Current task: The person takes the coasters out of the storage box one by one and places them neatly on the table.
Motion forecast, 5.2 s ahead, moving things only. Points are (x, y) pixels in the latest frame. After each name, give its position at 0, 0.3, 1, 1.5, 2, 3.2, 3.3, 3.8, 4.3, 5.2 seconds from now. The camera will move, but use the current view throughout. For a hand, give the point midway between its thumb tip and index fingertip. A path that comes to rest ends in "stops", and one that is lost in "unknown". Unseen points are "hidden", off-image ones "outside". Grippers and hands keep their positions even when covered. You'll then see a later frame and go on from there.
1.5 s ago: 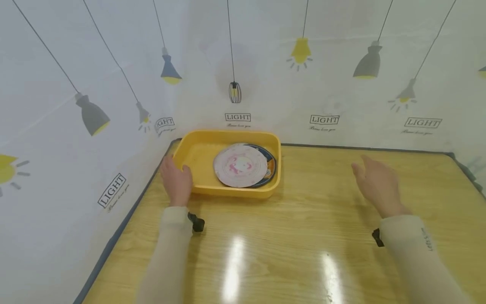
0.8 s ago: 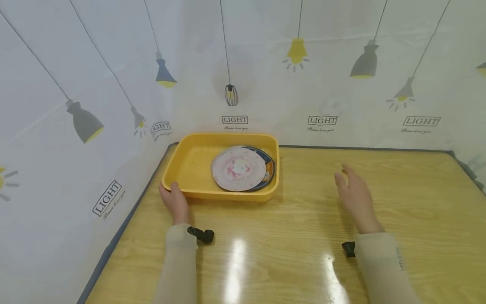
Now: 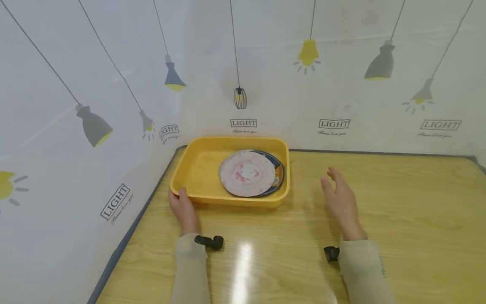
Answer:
right hand: (324, 171) (312, 169) (270, 173) (268, 166) (270, 164) (262, 179) (263, 178) (265, 173) (262, 171) (264, 164)

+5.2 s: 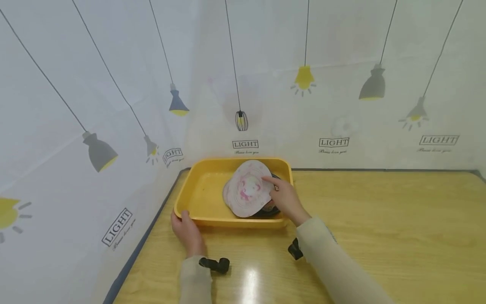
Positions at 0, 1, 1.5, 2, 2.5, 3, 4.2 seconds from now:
pink round coaster: (250, 188) (267, 189) (274, 195) (277, 197) (283, 200) (284, 203) (286, 206)
right hand: (266, 182) (288, 187) (296, 194) (298, 198) (305, 199) (307, 201) (314, 200)

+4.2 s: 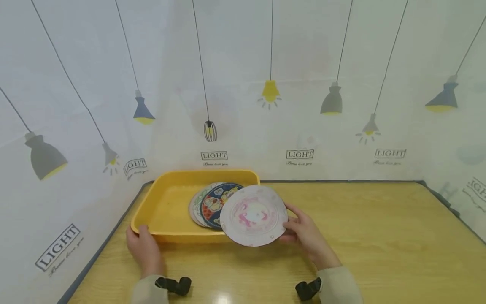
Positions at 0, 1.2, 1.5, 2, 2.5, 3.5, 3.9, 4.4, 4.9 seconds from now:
pink round coaster: (254, 215) (279, 211) (282, 209) (283, 213) (305, 215) (344, 202) (349, 203) (344, 207) (357, 200)
right hand: (282, 209) (306, 210) (309, 209) (309, 210) (329, 208) (365, 203) (368, 202) (363, 208) (370, 207)

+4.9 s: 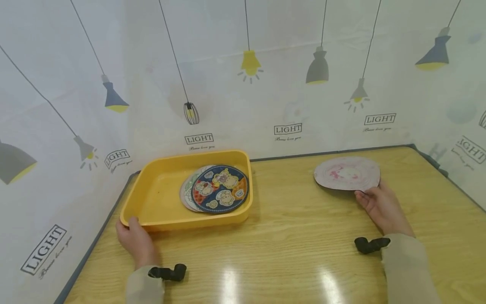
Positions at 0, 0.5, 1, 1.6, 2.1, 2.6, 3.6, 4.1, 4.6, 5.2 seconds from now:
pink round coaster: (347, 173) (362, 171) (379, 169) (388, 170) (391, 170) (396, 169) (396, 170) (396, 173) stops
right hand: (359, 179) (372, 176) (386, 174) (395, 175) (397, 176) (402, 175) (413, 182) (413, 183) (409, 177) (412, 170)

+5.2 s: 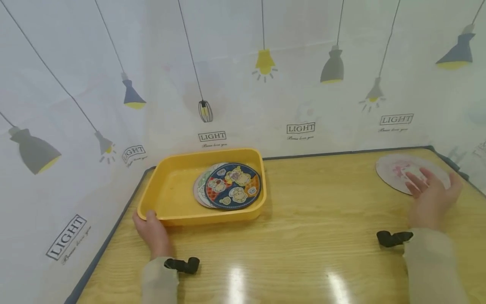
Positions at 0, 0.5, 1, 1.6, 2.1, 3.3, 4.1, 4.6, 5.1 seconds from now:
right hand: (431, 172) (409, 162) (374, 158) (323, 160) (301, 162) (247, 195) (243, 190) (239, 173) (235, 173)

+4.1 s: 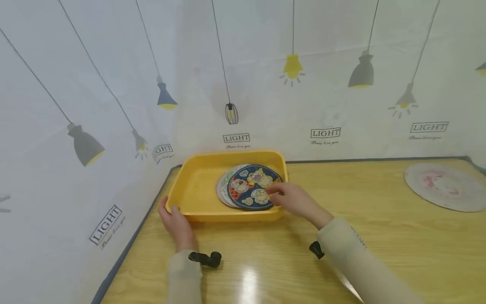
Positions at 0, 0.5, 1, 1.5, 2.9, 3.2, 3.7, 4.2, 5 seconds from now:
right hand: (266, 191) (262, 175) (258, 175) (263, 167) (256, 182) (254, 181) (255, 171) (263, 170) (258, 178)

